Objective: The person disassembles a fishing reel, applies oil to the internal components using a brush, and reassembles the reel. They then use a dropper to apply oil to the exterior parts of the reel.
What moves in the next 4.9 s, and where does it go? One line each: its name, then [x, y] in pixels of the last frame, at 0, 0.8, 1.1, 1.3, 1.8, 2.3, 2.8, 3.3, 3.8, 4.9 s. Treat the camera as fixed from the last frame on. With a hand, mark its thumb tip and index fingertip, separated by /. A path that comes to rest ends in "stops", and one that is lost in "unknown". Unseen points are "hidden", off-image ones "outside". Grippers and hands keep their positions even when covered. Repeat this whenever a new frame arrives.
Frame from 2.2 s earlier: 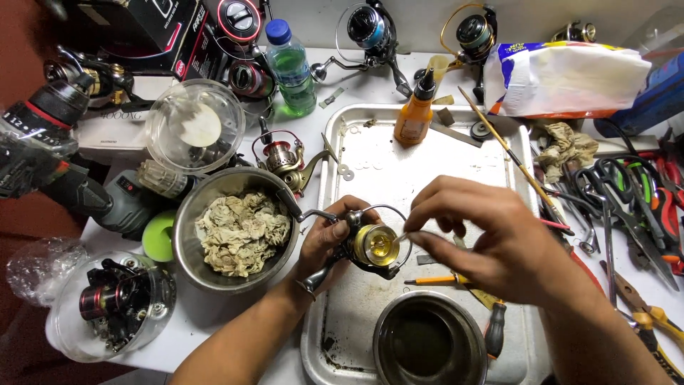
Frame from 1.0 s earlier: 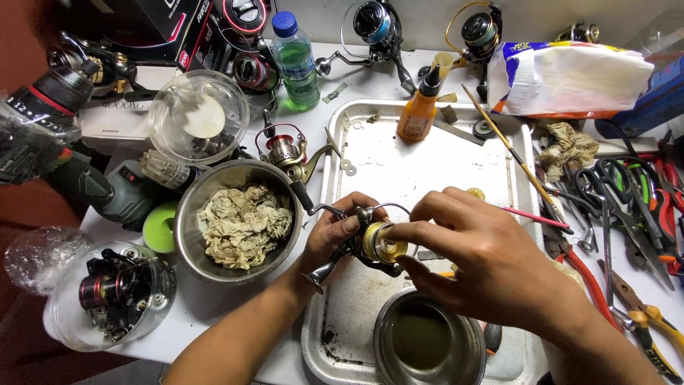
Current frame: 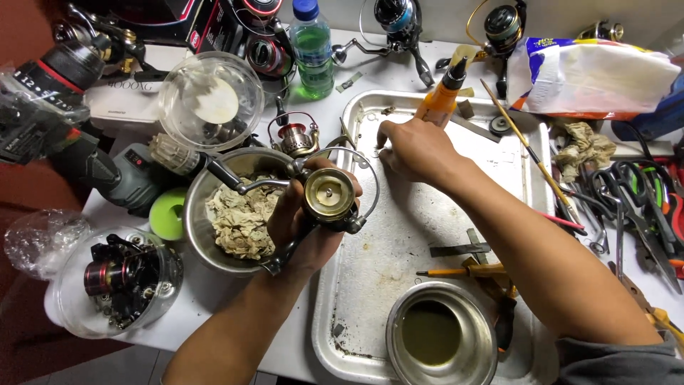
black spinning reel with gold spool: [326, 200] [381, 225] [390, 228] [389, 228] [385, 231] [383, 232] [378, 228] [386, 234] [387, 238] [330, 184]
thin pale drag washer: [329, 192] [392, 221] [405, 226] hidden hidden hidden hidden hidden hidden hidden
shiny metal drag washer: hidden [443, 191] [438, 214] [419, 226] [419, 231] [417, 232] [422, 228] [415, 235] [413, 241] [331, 175]
left hand: [292, 184]/[332, 169] [359, 202]/[382, 193] [374, 212]/[389, 203] [376, 210]/[391, 203] [374, 216]/[384, 202] [373, 229]/[377, 204] [377, 231]/[372, 205] [371, 217]/[382, 203] [372, 221]/[385, 205] [294, 166]/[321, 164]
right hand: [385, 156]/[385, 143] [453, 187]/[452, 192] [440, 224]/[445, 220] [428, 234]/[431, 231] [429, 256]/[426, 239] [425, 256]/[423, 241] [428, 249]/[429, 237] [437, 271]/[427, 242] [437, 272]/[432, 249] [408, 161]/[402, 145]

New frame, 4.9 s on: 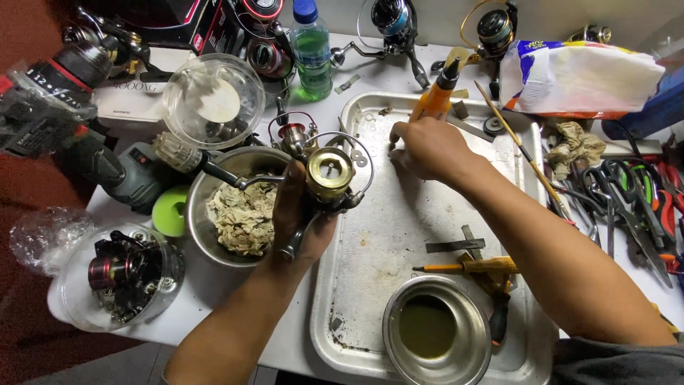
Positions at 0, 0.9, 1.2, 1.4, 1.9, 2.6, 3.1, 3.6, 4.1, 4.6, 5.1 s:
black spinning reel with gold spool: [329, 178] [387, 233] [392, 244] [391, 245] [323, 192] [337, 187] [372, 211] [371, 214] [350, 192] [362, 202] [377, 213]
shiny metal drag washer: [330, 169] [403, 229] hidden hidden hidden hidden hidden hidden hidden hidden hidden
thin pale drag washer: hidden [440, 220] [416, 245] [412, 248] [324, 184] [340, 177] hidden hidden hidden hidden hidden
grey metal drag washer: [361, 161] [361, 161] [361, 161] [361, 161] [366, 158] [372, 154] [390, 206] [370, 193] [356, 184] [369, 196] hidden
left hand: [294, 159]/[321, 158] [376, 208]/[395, 207] [387, 218]/[405, 219] [386, 220]/[402, 219] [295, 171]/[329, 158] [309, 166]/[331, 158] [355, 189]/[378, 189] [358, 191]/[379, 190] [328, 171]/[347, 162] [342, 180]/[364, 171] [360, 189]/[383, 192]
right hand: [405, 159]/[399, 143] [448, 220]/[454, 217] [424, 243]/[419, 238] [417, 245]/[419, 241] [408, 162]/[408, 159] [376, 153]/[375, 148] [404, 196]/[400, 197] [408, 215]/[390, 210] [412, 166]/[414, 160] [410, 170]/[412, 165] [407, 203]/[415, 200]

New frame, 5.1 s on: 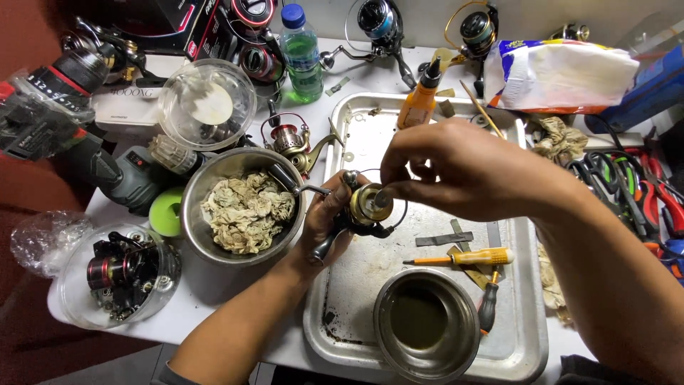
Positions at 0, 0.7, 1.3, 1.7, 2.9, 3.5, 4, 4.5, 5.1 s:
black spinning reel with gold spool: [363, 206] [364, 212] [361, 215] [362, 213] [328, 192] [316, 186] [303, 184] [314, 186] [354, 208]
shiny metal drag washer: [381, 198] [374, 208] [376, 210] [377, 211] [332, 185] [318, 179] [304, 178] [316, 180] [362, 203]
beige drag washer: [348, 156] [348, 156] [348, 156] [348, 156] [348, 156] [348, 156] hidden hidden [403, 176]
left hand: [346, 183]/[369, 186] [352, 189]/[369, 187] [354, 191]/[372, 190] [353, 192]/[372, 191] [301, 174]/[325, 160] [285, 170]/[313, 156] [272, 167]/[308, 156] [283, 172]/[318, 162] [331, 186]/[358, 179]
right hand: [386, 193]/[395, 190] [382, 201]/[372, 199] [387, 212]/[389, 202] [387, 215]/[389, 203] unknown

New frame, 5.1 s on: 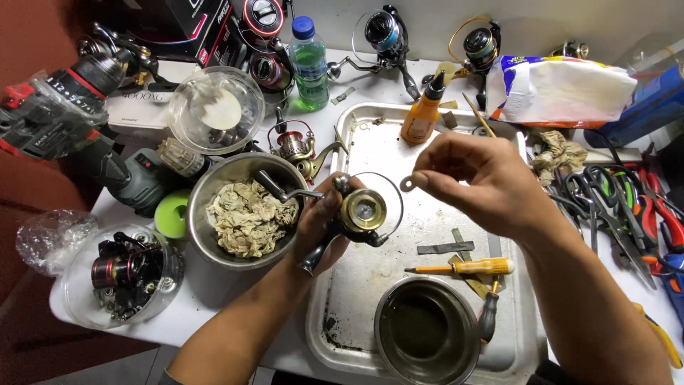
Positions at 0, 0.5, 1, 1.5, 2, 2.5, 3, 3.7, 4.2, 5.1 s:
black spinning reel with gold spool: [358, 214] [369, 218] [365, 216] [343, 196] [341, 195] [342, 198] [367, 213] [371, 219] [370, 220] [367, 211]
beige drag washer: [408, 184] [386, 214] [380, 213] [350, 186] [347, 187] [346, 190] [376, 210] hidden hidden hidden
shiny metal drag washer: hidden hidden hidden hidden hidden hidden [389, 196] [386, 215] [383, 217] [374, 204]
left hand: [336, 191]/[362, 186] [358, 199]/[375, 196] [353, 196]/[371, 195] [325, 178]/[346, 173] [320, 175]/[338, 168] [319, 179]/[341, 170] [351, 190]/[372, 194] [360, 197]/[377, 197] [360, 198]/[379, 200] [349, 192]/[370, 187]
right hand: [416, 182]/[412, 179] [393, 209]/[395, 206] [387, 217]/[388, 208] [402, 153]/[401, 144] [372, 161]/[374, 153] [371, 158]/[372, 152] [400, 192]/[389, 186] [390, 202]/[388, 209] [391, 216]/[391, 209] [491, 171]/[499, 167]

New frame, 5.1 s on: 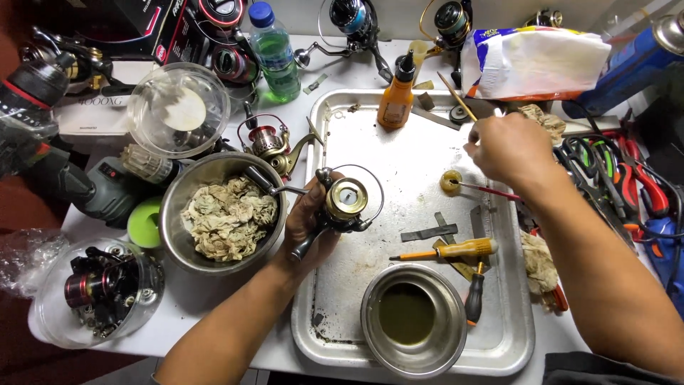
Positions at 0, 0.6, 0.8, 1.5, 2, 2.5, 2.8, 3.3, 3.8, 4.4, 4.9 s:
black spinning reel with gold spool: [342, 204] [346, 208] [346, 208] [351, 216] [368, 241] [371, 240] [372, 238] [362, 233] stops
shiny metal drag washer: [348, 197] [354, 201] [354, 201] [360, 210] hidden hidden hidden [376, 235] [381, 239] hidden hidden
thin wire retaining clip: hidden hidden hidden hidden [387, 195] [366, 197] [363, 196] [392, 236] stops
left hand: [320, 186]/[343, 178] [323, 189]/[347, 183] [323, 188]/[346, 182] [324, 193]/[356, 186] [353, 201]/[378, 184] [362, 197]/[373, 209] [362, 190]/[369, 205] [349, 190]/[367, 200] stops
right hand: [469, 152]/[477, 146] [467, 138]/[470, 145] [467, 140]/[469, 145] [465, 143]/[469, 140] [402, 194]/[395, 192] [374, 196]/[373, 194] [372, 192]/[371, 189] [402, 236]/[407, 236] [392, 238]/[399, 234] [389, 234]/[403, 229] [394, 236]/[404, 231]

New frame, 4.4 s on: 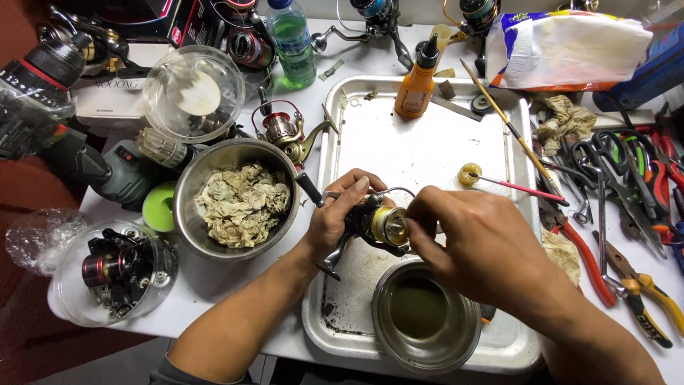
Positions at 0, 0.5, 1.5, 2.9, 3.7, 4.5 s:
black spinning reel with gold spool: [376, 222] [379, 225] [363, 209] [370, 224] [369, 229] [369, 218]
shiny metal drag washer: hidden hidden [378, 209] [385, 227] hidden [379, 216]
thin wire retaining clip: [400, 226] [404, 228] [379, 208] [389, 224] [387, 229] [381, 216]
left hand: [366, 181]/[382, 190] [366, 184]/[381, 192] [348, 171]/[366, 174] [358, 180]/[377, 187] [363, 180]/[380, 192] [361, 180]/[382, 184]
right hand: [405, 227]/[420, 223] [411, 230]/[421, 225] [419, 259]/[383, 207] [396, 224]/[409, 225] [393, 230]/[409, 222] [396, 227]/[375, 194]

